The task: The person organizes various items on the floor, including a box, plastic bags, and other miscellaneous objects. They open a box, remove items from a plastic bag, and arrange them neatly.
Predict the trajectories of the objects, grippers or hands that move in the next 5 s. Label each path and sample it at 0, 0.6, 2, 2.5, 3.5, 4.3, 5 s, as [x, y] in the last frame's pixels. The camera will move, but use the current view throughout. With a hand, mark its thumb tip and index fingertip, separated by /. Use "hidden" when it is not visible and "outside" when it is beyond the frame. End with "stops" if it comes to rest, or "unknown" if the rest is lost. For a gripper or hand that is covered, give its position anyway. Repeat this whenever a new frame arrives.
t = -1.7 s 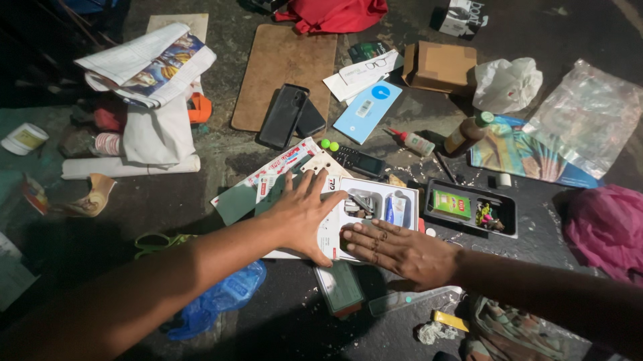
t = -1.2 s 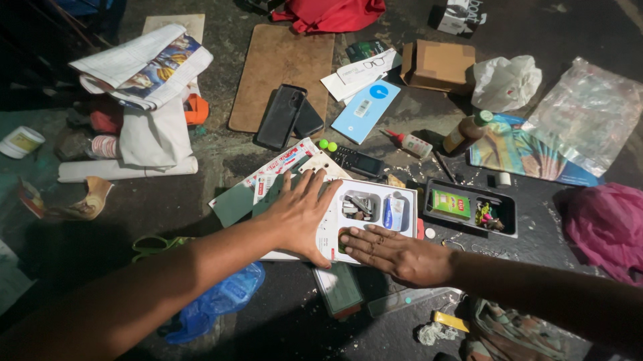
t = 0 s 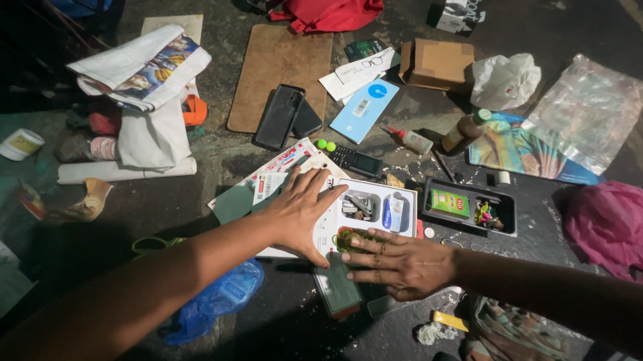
left hand: [321, 269]/[344, 185] [324, 269]/[335, 174] [328, 276]/[345, 186] [325, 275]/[345, 187] [332, 273]/[344, 188] [337, 272]/[342, 185] [336, 272]/[348, 185]
right hand: [386, 294]/[347, 272] [378, 189]/[383, 200] [400, 300]/[368, 257] [377, 266]/[345, 244] [397, 268]/[367, 251] [378, 260]/[355, 244] [381, 266]/[352, 252]

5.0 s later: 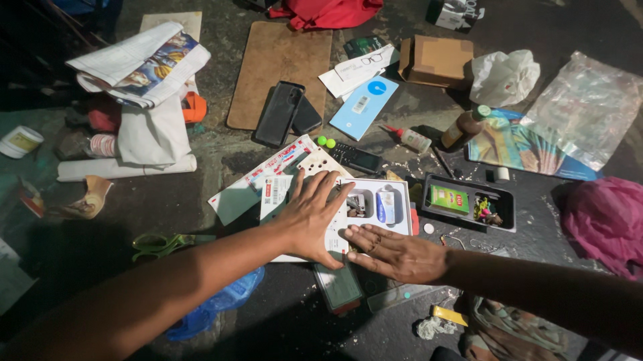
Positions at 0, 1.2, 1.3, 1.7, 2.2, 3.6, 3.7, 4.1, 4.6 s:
left hand: [336, 269]/[348, 182] [335, 271]/[349, 186] [334, 271]/[348, 188] [339, 266]/[356, 204] [335, 267]/[344, 192] [342, 260]/[350, 214] [343, 260]/[349, 220] [357, 255]/[360, 219] [366, 238]/[369, 228]
right hand: [381, 263]/[352, 249] [392, 289]/[357, 263] [394, 288]/[359, 263] [410, 293]/[394, 292] [402, 295]/[405, 293] [365, 236]/[366, 226] [362, 238]/[362, 227] [418, 207]/[411, 205] [413, 228]/[407, 216]

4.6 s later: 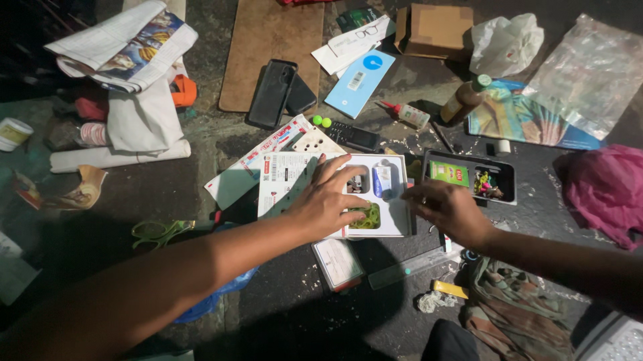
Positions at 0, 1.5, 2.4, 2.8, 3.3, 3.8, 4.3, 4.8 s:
white earbuds box with sliding tray: [335, 195] [334, 201] [337, 203] [337, 204] [335, 207] stops
left hand: [362, 220]/[365, 210] [356, 218]/[360, 213] [312, 257]/[338, 162] [311, 256]/[347, 168] [312, 257]/[342, 167] [310, 260]/[342, 169] [319, 260]/[346, 169] [318, 260]/[344, 170]
right hand: [410, 208]/[404, 196] [410, 240]/[370, 231] [398, 242]/[371, 231] [399, 255]/[365, 236] [395, 254]/[363, 237] [388, 246]/[365, 235] [391, 255]/[362, 234] [395, 263]/[377, 242]

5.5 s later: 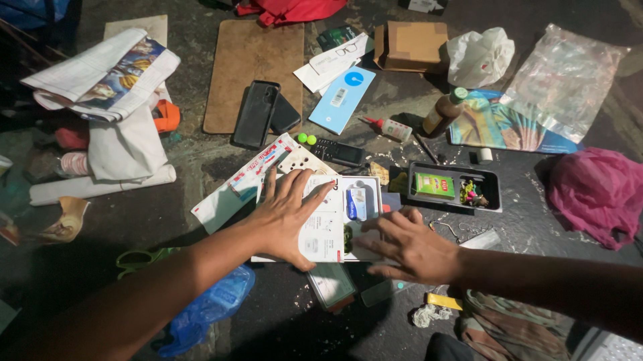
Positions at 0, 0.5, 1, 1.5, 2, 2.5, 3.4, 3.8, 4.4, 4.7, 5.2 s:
white earbuds box with sliding tray: [318, 219] [317, 217] [313, 214] [317, 211] [314, 216] [314, 217] [314, 217] [314, 217] [314, 217] [314, 217] [299, 221]
small bright green double-capped case: [306, 138] [306, 138] [306, 138] [306, 138] [306, 138] [306, 138] [297, 132] [332, 115] [361, 151] [384, 180] [384, 180]
left hand: [307, 270]/[328, 181] [307, 271]/[328, 179] [251, 185]/[238, 167] [275, 201]/[273, 194] [291, 207]/[288, 205] [253, 184]/[257, 184] [244, 189]/[252, 189] [244, 190]/[253, 194] [216, 196]/[225, 196] [227, 189]/[226, 181] [275, 279]/[295, 178]
right hand: [373, 274]/[357, 243] [360, 254]/[345, 226] [408, 206]/[393, 181] [380, 226]/[373, 209] [369, 231]/[357, 210] [337, 136]/[324, 123] [300, 145]/[294, 130] [323, 111]/[322, 108] [310, 133]/[310, 128] [369, 130]/[365, 127] [361, 224]/[356, 219]

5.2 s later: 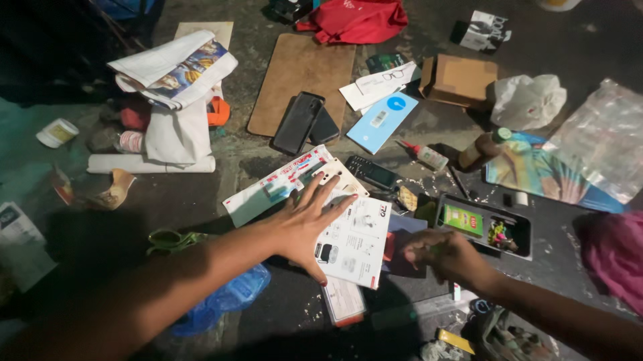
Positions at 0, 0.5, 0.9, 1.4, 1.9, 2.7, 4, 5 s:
white earbuds box with sliding tray: [347, 238] [364, 237] [367, 241] stops
left hand: [317, 286]/[353, 197] [330, 280]/[376, 206] [326, 279]/[369, 205] [322, 279]/[363, 204] [324, 283]/[364, 205] stops
right hand: [407, 254]/[401, 248] [413, 250]/[410, 251] [422, 252]/[419, 254] [432, 254]/[426, 251] [410, 262]/[404, 253] [433, 288]/[405, 272] [420, 288]/[402, 274] [400, 282]/[393, 274]

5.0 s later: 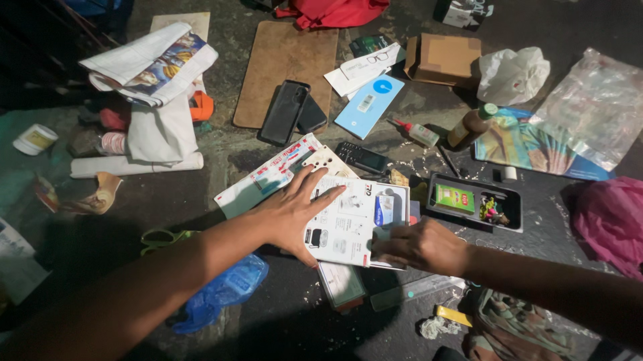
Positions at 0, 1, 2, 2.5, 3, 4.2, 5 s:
white earbuds box with sliding tray: [352, 221] [353, 220] [353, 223] [352, 221] [353, 225] [328, 185] [241, 171]
left hand: [309, 271]/[341, 187] [310, 269]/[343, 186] [311, 270]/[341, 187] [311, 268]/[340, 186] [320, 273]/[347, 190] [310, 237]/[325, 152] [247, 201]/[227, 140]
right hand: [385, 257]/[377, 249] [387, 249]/[376, 239] [382, 249]/[378, 239] [405, 245]/[392, 222] [405, 241]/[397, 222] [517, 181]/[515, 178] [453, 230]/[436, 213]

